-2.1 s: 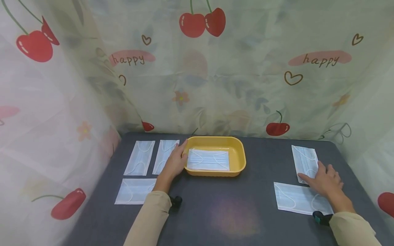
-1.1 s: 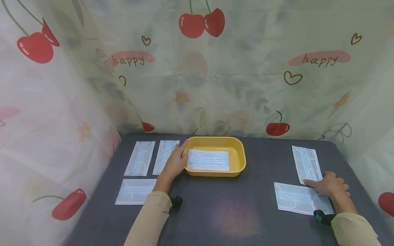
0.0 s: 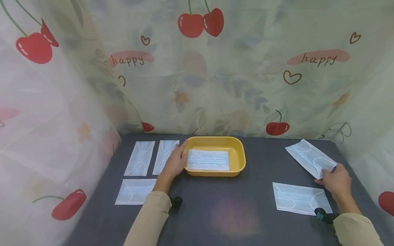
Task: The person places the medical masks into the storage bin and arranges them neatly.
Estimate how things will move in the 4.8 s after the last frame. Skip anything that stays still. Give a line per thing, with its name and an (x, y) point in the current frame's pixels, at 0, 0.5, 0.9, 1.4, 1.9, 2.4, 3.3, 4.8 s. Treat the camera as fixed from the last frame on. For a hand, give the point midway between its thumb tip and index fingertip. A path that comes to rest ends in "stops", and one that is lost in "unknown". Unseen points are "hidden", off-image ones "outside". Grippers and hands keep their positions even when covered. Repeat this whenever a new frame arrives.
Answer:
light blue medical mask: (311, 159) (310, 153) (308, 148) (305, 144) (299, 140) (288, 137) (266, 138) (229, 144)
right hand: (324, 167) (325, 161) (324, 155) (322, 149) (315, 144) (308, 139) (286, 138) (248, 140)

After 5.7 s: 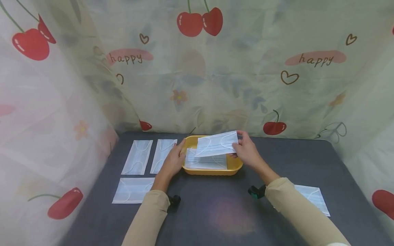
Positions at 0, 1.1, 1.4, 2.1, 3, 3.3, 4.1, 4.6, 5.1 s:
light blue medical mask: (217, 144) (209, 147) (206, 149) (204, 150) (206, 157) stops
right hand: (233, 137) (223, 138) (221, 139) (218, 141) (220, 146) (219, 149) (215, 143) (217, 142) (227, 143)

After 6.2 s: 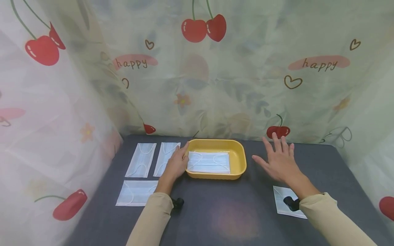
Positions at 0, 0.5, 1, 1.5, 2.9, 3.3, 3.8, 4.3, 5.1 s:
light blue medical mask: (291, 201) (291, 201) (291, 201) (291, 201) (303, 205) (304, 203) (302, 198) (301, 195) (301, 187)
right hand: (256, 146) (271, 146) (286, 151) (298, 161) (307, 192) (310, 192) (312, 186) (313, 184) (316, 176)

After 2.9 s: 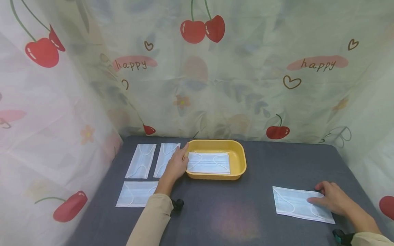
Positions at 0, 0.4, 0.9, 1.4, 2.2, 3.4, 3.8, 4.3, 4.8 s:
light blue medical mask: (302, 204) (303, 203) (300, 197) (300, 195) (299, 186) (293, 174) (289, 166) (285, 158) (281, 153)
right hand: (308, 192) (310, 191) (312, 186) (313, 184) (316, 176) (310, 166) (307, 162) (303, 156) (298, 149)

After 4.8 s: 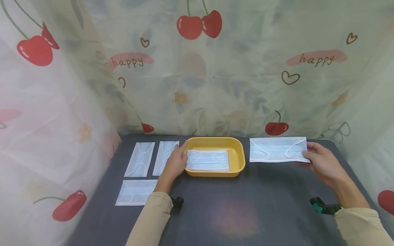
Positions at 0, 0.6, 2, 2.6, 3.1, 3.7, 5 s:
light blue medical mask: (279, 150) (272, 142) (235, 139) (223, 142) (215, 148) (209, 151) (208, 159)
right hand: (296, 145) (289, 136) (250, 133) (238, 138) (230, 142) (224, 146) (224, 151)

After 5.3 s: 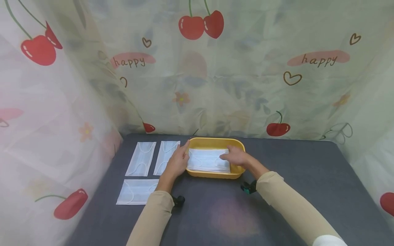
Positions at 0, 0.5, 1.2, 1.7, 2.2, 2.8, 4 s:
left hand: (189, 146) (189, 145) (189, 146) (189, 146) (189, 145) (169, 149) (161, 160)
right hand: (223, 150) (219, 146) (223, 151) (235, 155) (237, 157) stops

